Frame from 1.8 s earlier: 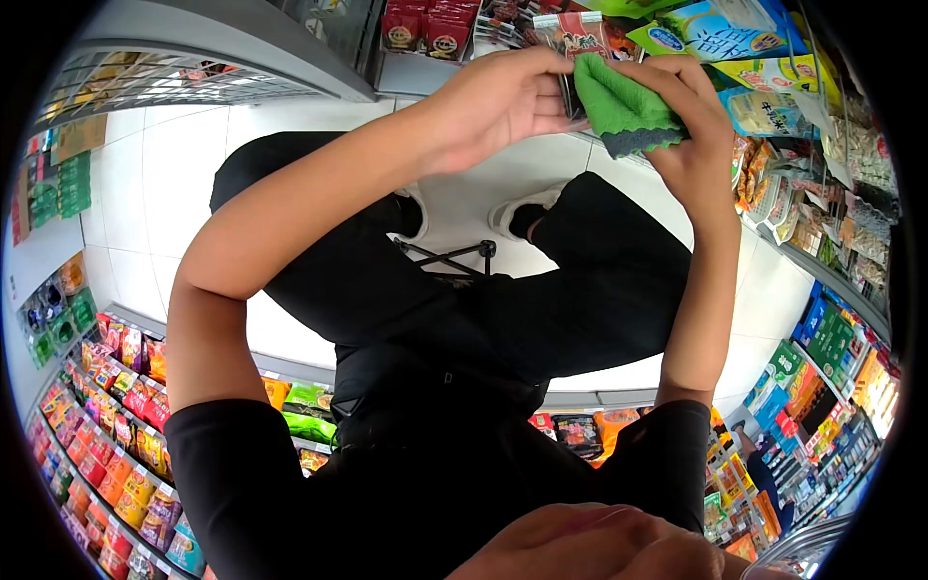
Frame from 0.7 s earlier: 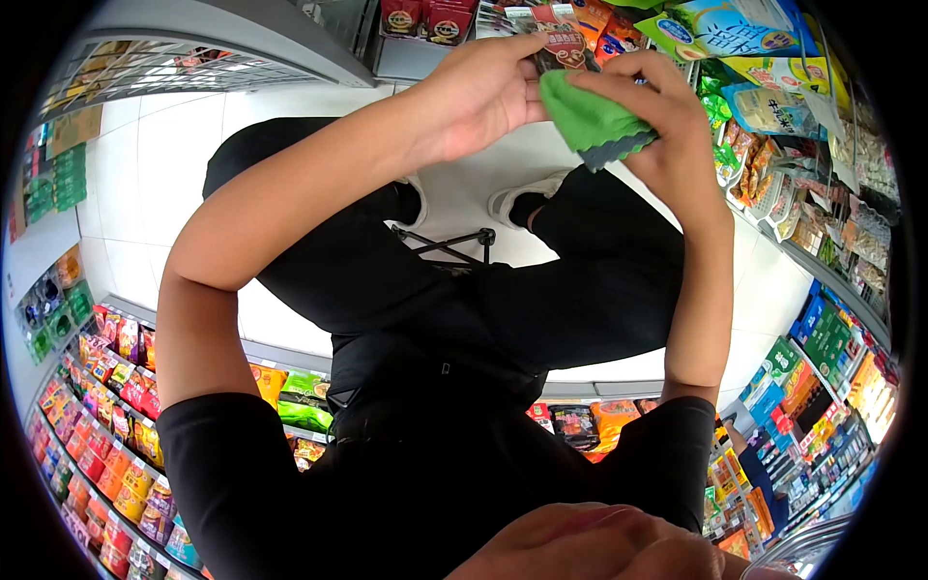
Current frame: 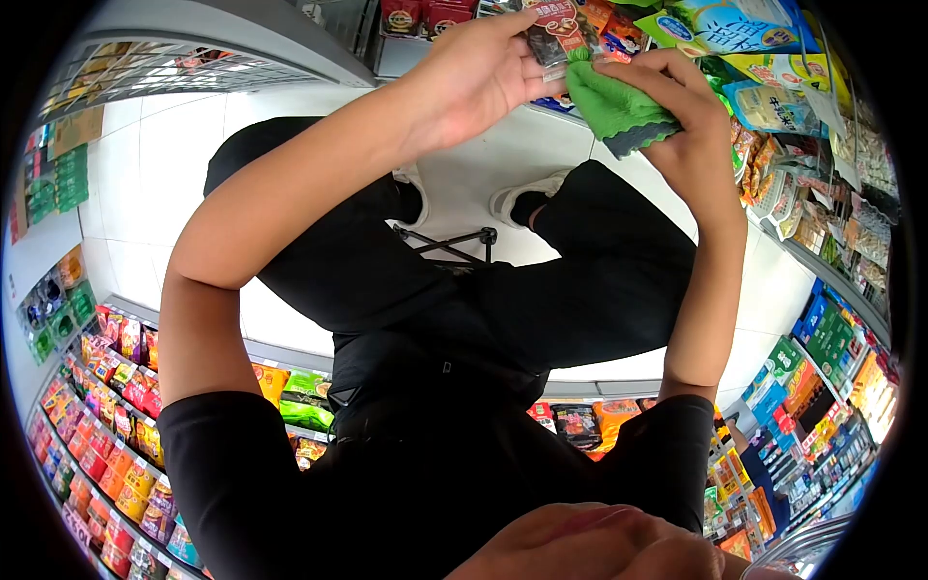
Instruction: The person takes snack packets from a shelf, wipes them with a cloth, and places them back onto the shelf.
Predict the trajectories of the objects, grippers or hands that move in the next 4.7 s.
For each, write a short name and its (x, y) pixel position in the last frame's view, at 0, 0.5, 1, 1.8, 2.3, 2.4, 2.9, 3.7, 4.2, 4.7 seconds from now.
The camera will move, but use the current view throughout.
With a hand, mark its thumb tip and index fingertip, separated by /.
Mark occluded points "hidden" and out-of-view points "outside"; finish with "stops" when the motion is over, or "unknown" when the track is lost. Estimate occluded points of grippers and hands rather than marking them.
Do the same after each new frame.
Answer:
green and gray cloth: (618, 104) (632, 108) (662, 98) (633, 107) (632, 105) (631, 102) (634, 99) (620, 110) (617, 111) (604, 113)
clear snack packet with red label: (557, 32) (559, 34) (553, 36) (576, 85) (580, 124) (581, 125) (588, 129) (584, 144) (581, 143) (568, 81)
left hand: (543, 13)/(574, 22) (546, 11)/(574, 21) (561, 55)/(568, 44) (588, 113)/(597, 89) (592, 138)/(602, 78) (587, 136)/(602, 80) (589, 151)/(608, 98) (593, 139)/(605, 96) (594, 127)/(607, 111) (562, 39)/(603, 57)
right hand: (630, 119)/(602, 68) (640, 117)/(621, 63) (682, 116)/(664, 53) (642, 117)/(619, 62) (662, 125)/(625, 60) (660, 123)/(624, 58) (659, 119)/(631, 54) (643, 128)/(611, 67) (639, 126)/(606, 68) (619, 125)/(589, 73)

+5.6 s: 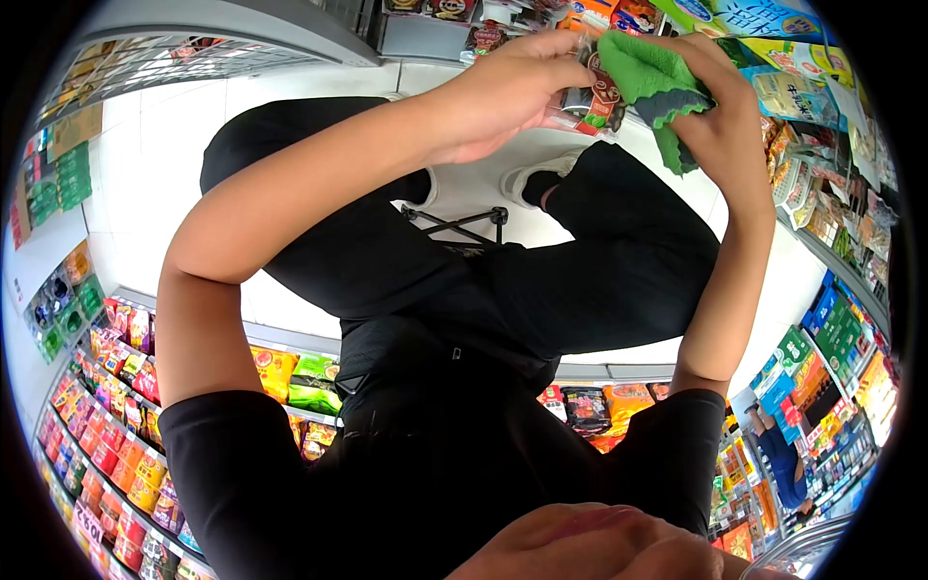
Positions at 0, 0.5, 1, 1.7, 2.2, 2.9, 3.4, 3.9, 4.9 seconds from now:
green and gray cloth: (654, 84) (661, 74) (651, 90) (678, 74) (640, 86) (658, 74) (614, 102) (670, 89) (686, 89)
clear snack packet with red label: (593, 90) (595, 65) (589, 57) (594, 39) (589, 34) (610, 96) (585, 33) (514, 24) (490, 36)
left hand: (597, 74)/(617, 65) (581, 42)/(604, 40) (577, 26)/(611, 35) (587, 17)/(597, 6) (595, 56)/(619, 17) (608, 73)/(635, 67) (573, 34)/(593, 15) (519, 12)/outside (477, 48)/(495, 39)
right hand: (685, 106)/(647, 40) (682, 100)/(653, 31) (666, 100)/(641, 44) (692, 92)/(677, 29) (666, 98)/(634, 35) (669, 88)/(651, 29) (628, 111)/(603, 59) (680, 107)/(663, 44) (691, 101)/(686, 62)

